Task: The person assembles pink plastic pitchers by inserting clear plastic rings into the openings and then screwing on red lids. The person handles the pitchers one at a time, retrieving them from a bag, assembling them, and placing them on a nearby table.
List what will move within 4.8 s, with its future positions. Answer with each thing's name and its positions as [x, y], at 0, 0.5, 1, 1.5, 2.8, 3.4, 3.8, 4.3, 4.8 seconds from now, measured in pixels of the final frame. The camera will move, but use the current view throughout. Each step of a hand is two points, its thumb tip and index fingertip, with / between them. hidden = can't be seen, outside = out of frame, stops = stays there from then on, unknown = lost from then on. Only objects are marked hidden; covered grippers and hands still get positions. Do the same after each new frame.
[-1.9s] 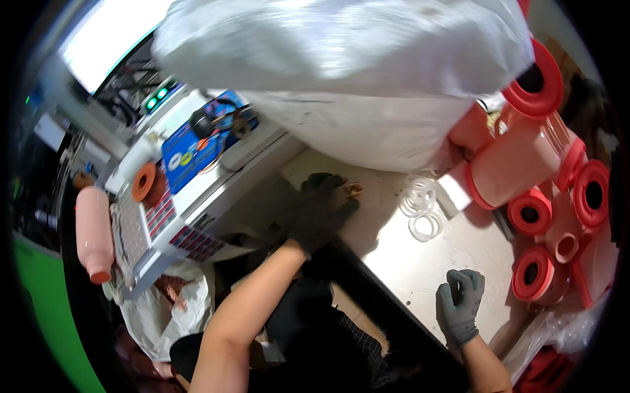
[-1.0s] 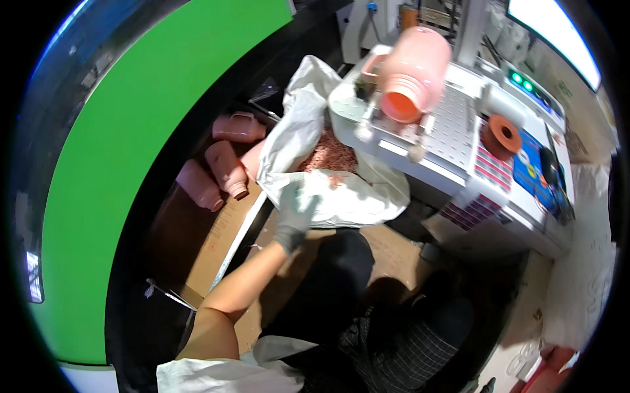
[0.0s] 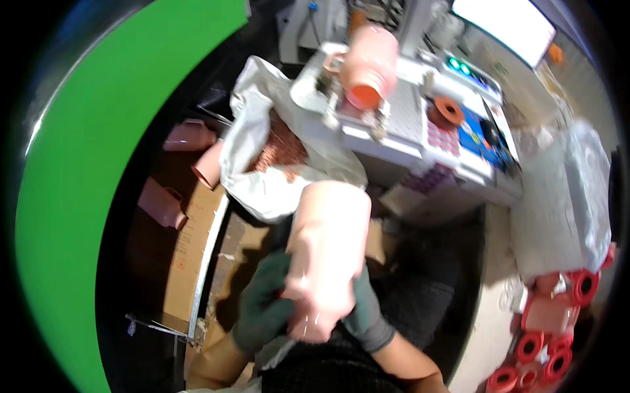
pink plastic pitcher: [327, 255] [435, 326] [433, 313] [443, 325] [442, 296] [455, 300] [450, 306] [427, 324] [412, 320]
bunch of clear plastic rings: hidden hidden hidden hidden [574, 167] [612, 168] hidden hidden [514, 325]
left hand: [296, 314]/[288, 271] [398, 350]/[424, 320] [387, 334]/[410, 303] [380, 325]/[385, 296] [384, 312]/[395, 276] [393, 302]/[403, 273] [391, 309]/[401, 276] [381, 303]/[390, 266] [368, 303]/[383, 261]
right hand: [365, 274]/[346, 253] [418, 352]/[421, 343] [420, 362]/[423, 359] [446, 218]/[480, 186] [563, 177]/[567, 155] unknown

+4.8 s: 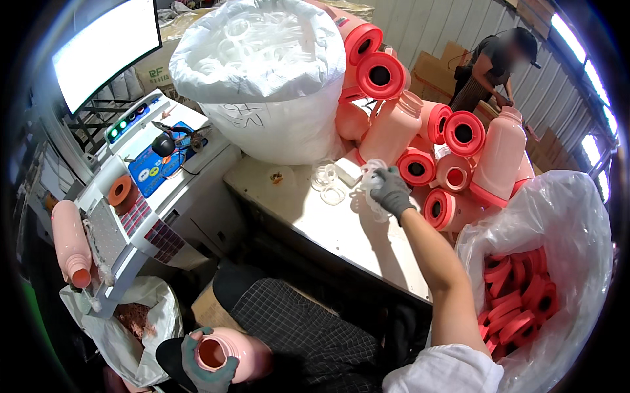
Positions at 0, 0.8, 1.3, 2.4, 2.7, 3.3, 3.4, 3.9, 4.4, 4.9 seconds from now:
pink plastic pitcher: [234, 355] [234, 349] [232, 348] [204, 348] [207, 351] [209, 349] [211, 347] [271, 338] [267, 272] [266, 275]
bunch of clear plastic rings: [374, 189] [372, 205] stops
clear plastic ring: hidden [346, 225] [344, 224] [227, 353] [231, 354] [229, 356] [231, 356] hidden hidden hidden
strip of sticker labels: [154, 231] [154, 231] [154, 231] [154, 231] [154, 231] [154, 231] [154, 231] [154, 231] [167, 230] [158, 233]
left hand: [230, 360]/[198, 333] [228, 355]/[198, 327] [228, 357]/[197, 328] [243, 362]/[226, 356] [242, 364]/[224, 360] [223, 355]/[212, 350] [223, 353]/[214, 342] [292, 353]/[273, 335] [177, 266]/[158, 259] [168, 268]/[163, 265]
right hand: [372, 189]/[375, 172] [384, 184]/[386, 170] [351, 231]/[353, 224] [237, 371]/[220, 354] [245, 373]/[235, 358] [242, 371]/[239, 359] [242, 373]/[239, 360] [332, 307]/[324, 302] [317, 314]/[322, 259] [314, 322]/[319, 268]

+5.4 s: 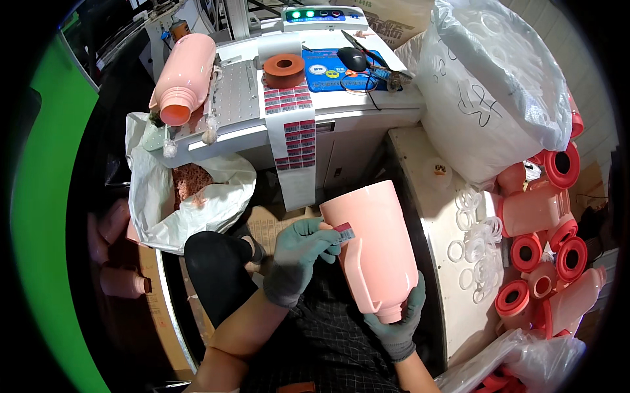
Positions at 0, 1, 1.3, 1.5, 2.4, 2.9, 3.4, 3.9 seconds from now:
pink plastic pitcher: [185, 76] [189, 79] [216, 290] [236, 311] [284, 303] [303, 306] [248, 267] [310, 288]
pink plastic pitcher: [372, 248] [335, 120] [202, 74] [180, 75] [186, 78] stops
small red and grey sticker: [344, 233] [300, 85] hidden hidden hidden hidden hidden hidden
left hand: [328, 231]/[332, 232] [196, 132]/[193, 126] [248, 314]/[238, 301] [255, 310]/[245, 297] [248, 286]/[242, 240] [268, 274]/[265, 242] [188, 266]/[184, 250] [245, 276]/[247, 261]
right hand: [364, 310]/[415, 282] [353, 212]/[408, 157] [218, 135]/[199, 85] [187, 126]/[164, 95] [499, 352]/[513, 347] outside [393, 275]/[406, 262] [388, 286]/[400, 251]

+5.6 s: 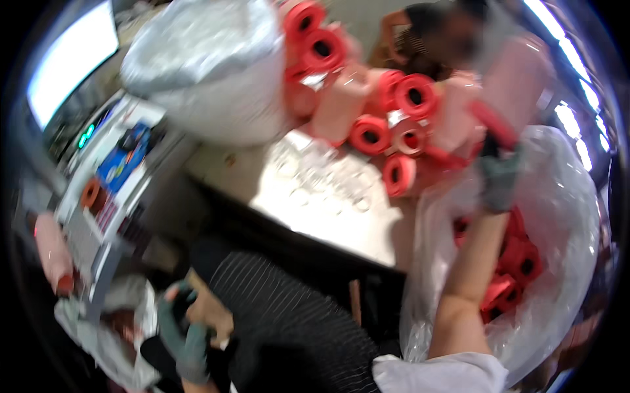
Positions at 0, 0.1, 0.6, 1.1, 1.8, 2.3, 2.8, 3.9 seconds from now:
pink plastic pitcher: [514, 88] [535, 115] [466, 135] stops
pink plastic pitcher: hidden hidden hidden [112, 390] [133, 388] [117, 373] [220, 334] [194, 356]
red round lid: [494, 124] [516, 138] [488, 122] stops
left hand: [198, 323]/[174, 286] [209, 310]/[197, 281] [227, 295]/[220, 290] [133, 328]/[118, 332] [135, 386]/[144, 386] outside/[172, 392] [249, 349]/[215, 319] [204, 372]/[191, 356]
right hand: [495, 131]/[486, 119] [522, 125]/[520, 119] [349, 204]/[343, 197] [283, 223]/[281, 214] [201, 252]/[196, 233] [145, 349]/[127, 302] [255, 359]/[240, 331] [156, 315]/[143, 298]

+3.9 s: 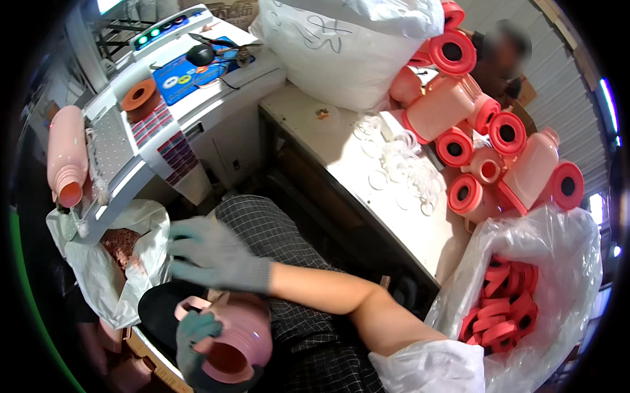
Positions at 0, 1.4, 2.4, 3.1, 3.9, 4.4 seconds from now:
pink plastic pitcher: [234, 336] [216, 304] [219, 298] [243, 304] [303, 199] [289, 216]
clear plastic ring: [378, 180] [253, 304] [242, 302] hidden hidden hidden
small red and grey sticker: hidden hidden hidden hidden [190, 194] [177, 192]
strip of sticker labels: [167, 145] [167, 145] [167, 145] [167, 145] [178, 152] [168, 150]
left hand: [227, 347]/[215, 326] [259, 327]/[240, 312] [218, 283]/[213, 274] [229, 291]/[216, 272] [189, 200]/[169, 190] [175, 202]/[169, 197]
right hand: [179, 269]/[169, 245] [268, 326]/[251, 311] [250, 322]/[247, 308] [284, 307]/[296, 290] [343, 258]/[366, 207] [329, 277]/[347, 227]

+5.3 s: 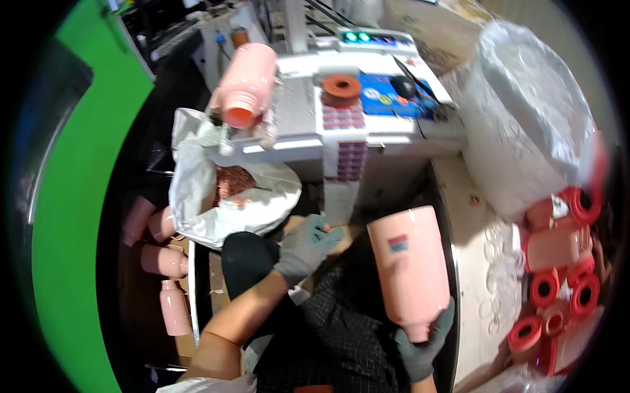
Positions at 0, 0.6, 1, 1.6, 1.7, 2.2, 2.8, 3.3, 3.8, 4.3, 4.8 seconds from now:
pink plastic pitcher: [247, 84] [254, 178] [271, 305] [315, 322] [314, 316] [334, 321] [357, 285] [374, 290] [604, 261] [602, 234] [586, 271]
pink plastic pitcher: [411, 270] [334, 109] [238, 82] [254, 83] stops
red round lid: hidden hidden hidden hidden hidden hidden [427, 282] [439, 282] [562, 307] [600, 251] [579, 257]
small red and grey sticker: hidden [242, 106] hidden hidden hidden hidden [363, 306] [400, 322] hidden hidden hidden
small red and grey sticker: [398, 244] [292, 81] hidden hidden hidden hidden hidden hidden hidden hidden hidden
left hand: [334, 236]/[325, 232] [274, 241]/[274, 233] [289, 312]/[276, 299] [284, 310]/[288, 271] [282, 301]/[284, 262] [301, 290]/[307, 266] [295, 271]/[294, 261] [296, 279]/[290, 264] [330, 297]/[329, 251] [356, 295]/[361, 283] [449, 205]/[443, 185]
right hand: [398, 331]/[448, 305] [356, 183]/[368, 131] [246, 122]/[223, 100] [363, 271]/[383, 244] [445, 323]/[475, 313] outside [410, 306]/[441, 271] [438, 297]/[434, 272] [585, 307]/[588, 283] [596, 247]/[592, 249] [516, 334]/[537, 331]

